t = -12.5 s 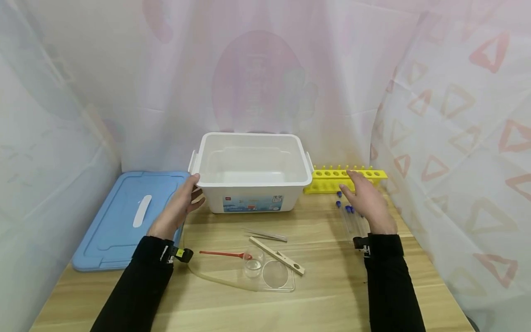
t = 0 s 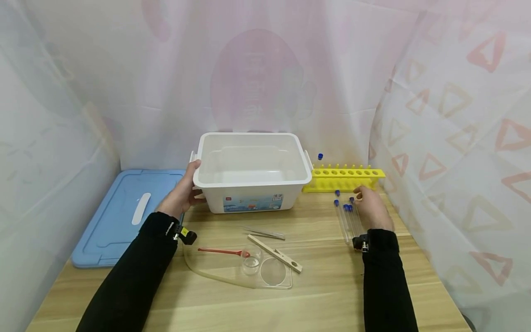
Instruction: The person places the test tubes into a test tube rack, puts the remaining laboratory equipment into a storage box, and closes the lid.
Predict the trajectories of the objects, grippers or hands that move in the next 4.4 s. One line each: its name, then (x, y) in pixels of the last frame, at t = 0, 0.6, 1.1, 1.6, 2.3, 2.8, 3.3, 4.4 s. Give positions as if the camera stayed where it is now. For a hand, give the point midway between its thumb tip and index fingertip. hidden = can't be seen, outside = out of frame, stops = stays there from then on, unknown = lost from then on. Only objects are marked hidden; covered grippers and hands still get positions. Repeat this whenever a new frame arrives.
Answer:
clear test tube with blue cap: (357, 219) (359, 219) (361, 216) (362, 204) (365, 185) (363, 179) (357, 171) (344, 169)
right hand: (346, 197) (345, 203) (350, 198) (352, 186) (356, 168) (356, 163) (353, 162) (344, 160)

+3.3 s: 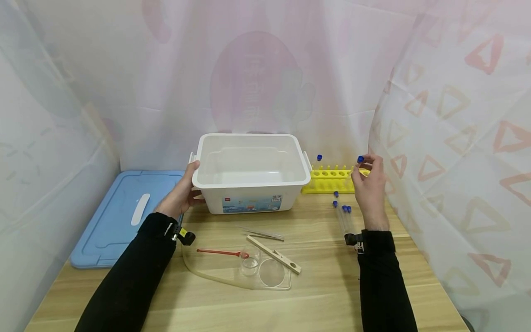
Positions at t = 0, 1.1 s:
clear test tube with blue cap: (355, 172) (343, 170)

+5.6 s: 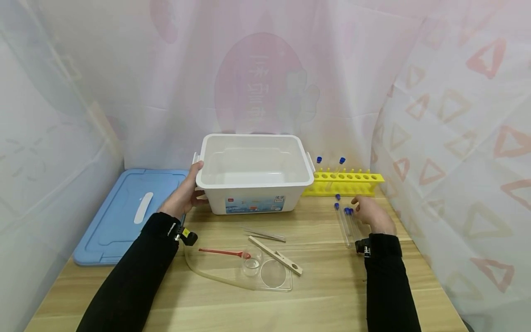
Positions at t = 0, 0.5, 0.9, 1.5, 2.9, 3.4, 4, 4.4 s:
clear test tube with blue cap: (356, 230) (359, 230) (361, 229) (366, 215) (373, 180) (369, 176) (364, 169) (361, 168)
right hand: (346, 209) (346, 214) (348, 210) (352, 196) (369, 166) (368, 164) (363, 156) (360, 154)

